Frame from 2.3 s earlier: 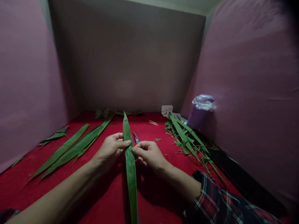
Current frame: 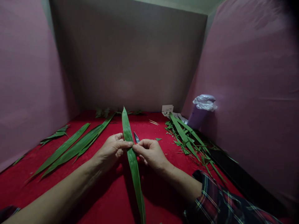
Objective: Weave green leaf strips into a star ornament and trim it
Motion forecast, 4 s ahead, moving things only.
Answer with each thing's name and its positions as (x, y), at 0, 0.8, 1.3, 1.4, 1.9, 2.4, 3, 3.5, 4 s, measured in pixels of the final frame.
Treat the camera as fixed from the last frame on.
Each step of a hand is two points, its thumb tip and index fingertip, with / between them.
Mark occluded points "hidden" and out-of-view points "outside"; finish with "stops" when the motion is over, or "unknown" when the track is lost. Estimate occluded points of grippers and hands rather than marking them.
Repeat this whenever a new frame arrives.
long green bamboo leaf: (131, 154) (130, 140) (127, 136) (126, 134) (130, 130) (133, 130) (127, 125) (128, 122) (122, 122)
left hand: (135, 144)/(133, 138) (135, 140)/(135, 141) (133, 140)/(133, 141) (133, 139)/(132, 140) (137, 143)/(139, 144) (138, 150)/(136, 144) (135, 143)/(133, 138) (136, 144)/(135, 144) (132, 139)/(127, 141)

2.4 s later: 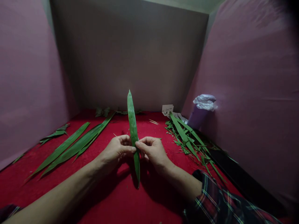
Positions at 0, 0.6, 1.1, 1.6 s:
long green bamboo leaf: (133, 129) (127, 124) (128, 122) (122, 121)
left hand: (138, 149)/(136, 143) (135, 142)/(133, 137) (136, 143)/(135, 143) (132, 138)/(127, 140)
right hand: (136, 142)/(138, 148) (134, 145)/(137, 149) (135, 144)/(137, 149) (133, 149)/(134, 151)

